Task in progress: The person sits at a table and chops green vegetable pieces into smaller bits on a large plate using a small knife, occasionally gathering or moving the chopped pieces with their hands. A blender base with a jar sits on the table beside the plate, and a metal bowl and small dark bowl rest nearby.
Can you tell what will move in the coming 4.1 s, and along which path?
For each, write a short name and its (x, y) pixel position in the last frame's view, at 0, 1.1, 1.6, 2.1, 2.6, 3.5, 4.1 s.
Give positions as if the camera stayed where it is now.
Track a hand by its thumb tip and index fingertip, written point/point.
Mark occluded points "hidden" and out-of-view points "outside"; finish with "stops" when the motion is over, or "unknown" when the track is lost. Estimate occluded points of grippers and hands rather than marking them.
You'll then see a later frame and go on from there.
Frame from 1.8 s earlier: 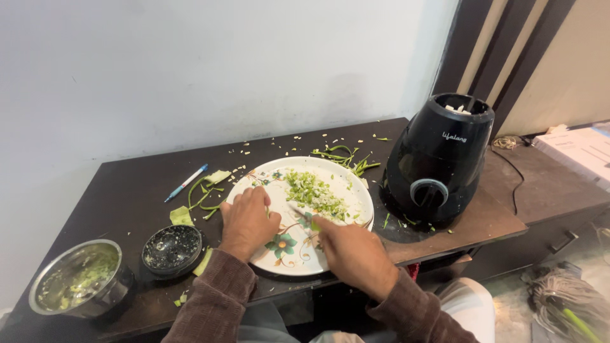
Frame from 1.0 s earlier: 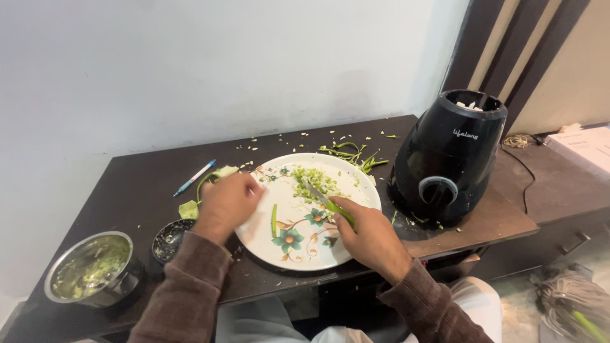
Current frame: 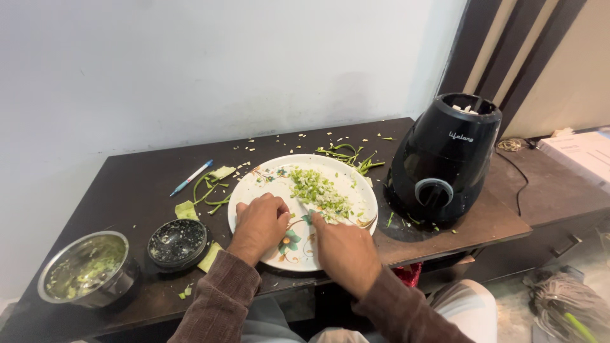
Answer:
small knife with green handle: (306, 211) (309, 208) (293, 219) (294, 211) (291, 212) stops
right hand: (319, 234)/(318, 216) (322, 233)/(316, 209) (309, 244)/(298, 216) (313, 239)/(304, 212) (311, 240)/(299, 212) (309, 241)/(302, 218) (308, 242)/(298, 215)

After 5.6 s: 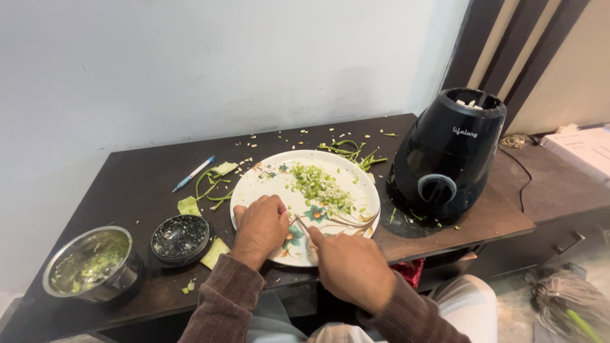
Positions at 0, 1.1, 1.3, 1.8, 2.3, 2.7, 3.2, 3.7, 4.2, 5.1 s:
small knife with green handle: (305, 228) (297, 218) (312, 232) (298, 218) (316, 214) (296, 213) (299, 212) (293, 216) stops
right hand: (330, 258)/(318, 230) (313, 242)/(304, 217) (329, 253)/(318, 229) (317, 244)/(307, 220) (329, 243)/(324, 219) (309, 238)/(303, 214) (315, 239)/(306, 216) (307, 242)/(302, 218) stops

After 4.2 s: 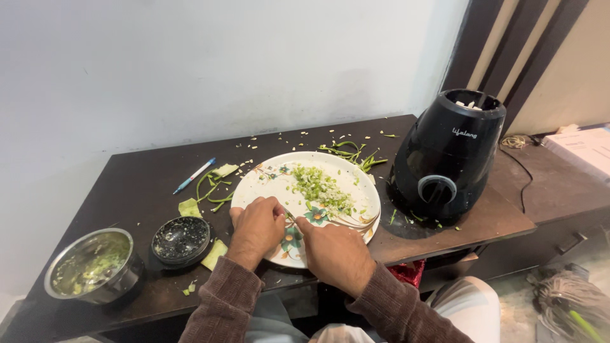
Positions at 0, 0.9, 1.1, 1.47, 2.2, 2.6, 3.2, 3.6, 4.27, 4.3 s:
small knife with green handle: (292, 217) (291, 218) (297, 223) (310, 219) (297, 227) (305, 205) (296, 228) (303, 207) (298, 230) (298, 230)
right hand: (311, 244)/(302, 220) (309, 245)/(300, 219) (318, 249)/(307, 224) (323, 243)/(316, 223) (319, 257)/(309, 234) (317, 230)/(311, 207) (319, 257)/(308, 236) (318, 231)/(311, 213) (319, 257)/(308, 235) (321, 259)/(309, 236)

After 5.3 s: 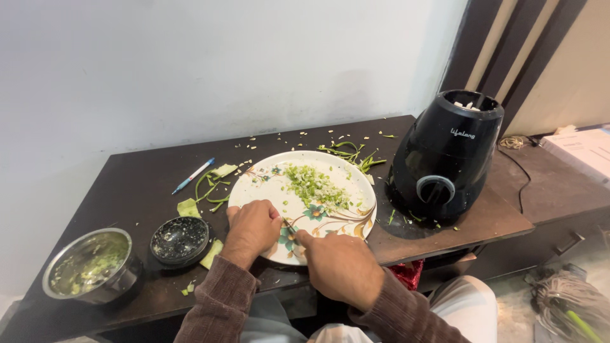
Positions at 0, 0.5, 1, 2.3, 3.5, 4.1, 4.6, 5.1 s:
small knife with green handle: (291, 229) (299, 210) (297, 221) (294, 223) (300, 225) (330, 200) (339, 176) (323, 176)
left hand: (279, 221)/(275, 224) (277, 219)/(276, 221) (282, 215)/(276, 216) (280, 216)/(277, 217) (282, 216)/(277, 216) (284, 206)/(274, 184) (306, 181)/(285, 162) (307, 185)/(297, 179)
right hand: (315, 257)/(303, 233) (312, 228)/(305, 211) (315, 241)/(308, 221) (309, 243)/(303, 224) (326, 244)/(311, 227) (346, 215)/(337, 199) (348, 190)/(345, 177) (330, 191)/(326, 183)

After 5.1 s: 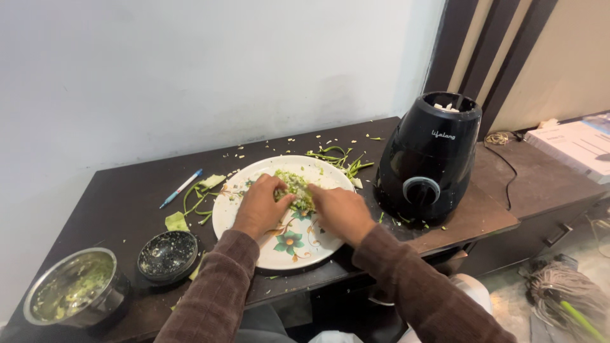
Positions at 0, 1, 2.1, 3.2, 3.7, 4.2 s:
small knife with green handle: (309, 189) (300, 190) (293, 184) (297, 190) (292, 196) (300, 190)
left hand: (293, 198)/(283, 193) (288, 203)/(280, 196) (283, 201)/(275, 198) (282, 197)/(273, 194) (281, 194)/(277, 195) (272, 192)/(271, 188)
right hand: (316, 203)/(312, 195) (308, 205)/(303, 193) (303, 198)/(296, 183) (304, 206)/(299, 189) (306, 211)/(294, 194) (317, 205)/(310, 193)

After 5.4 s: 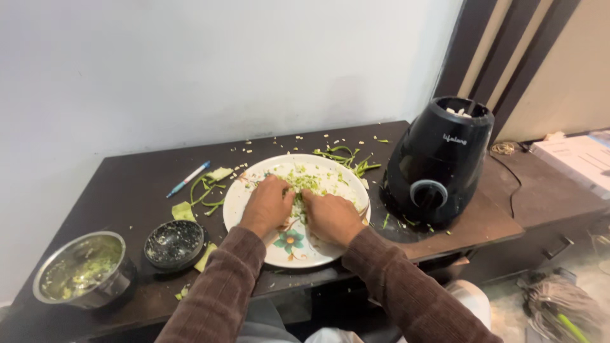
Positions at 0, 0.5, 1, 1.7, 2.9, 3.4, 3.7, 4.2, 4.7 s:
small knife with green handle: (302, 193) (326, 194) (350, 187) (372, 184) (376, 188) (289, 225) (295, 199) (272, 194) (290, 210)
slender green vegetable piece: hidden hidden hidden hidden (352, 112) (272, 139) (250, 165) (255, 166) (259, 174)
pile of chopped green vegetables: (301, 187) (313, 196) (321, 196) (322, 193) (338, 197) (338, 197) (296, 193) (306, 183) (305, 187)
left hand: (293, 191)/(288, 185) (312, 200)/(310, 196) (312, 191)/(314, 175) (329, 215)/(322, 190) (348, 126)/(347, 125) (268, 150)/(269, 145) (245, 177)/(244, 173) (250, 177)/(248, 173) (252, 182)/(251, 178)
right hand: (312, 210)/(306, 193) (334, 203)/(323, 190) (358, 198)/(356, 186) (379, 203)/(379, 186) (384, 208)/(381, 189) (316, 237)/(298, 220) (313, 214)/(302, 200) (296, 207)/(280, 192) (316, 216)/(298, 205)

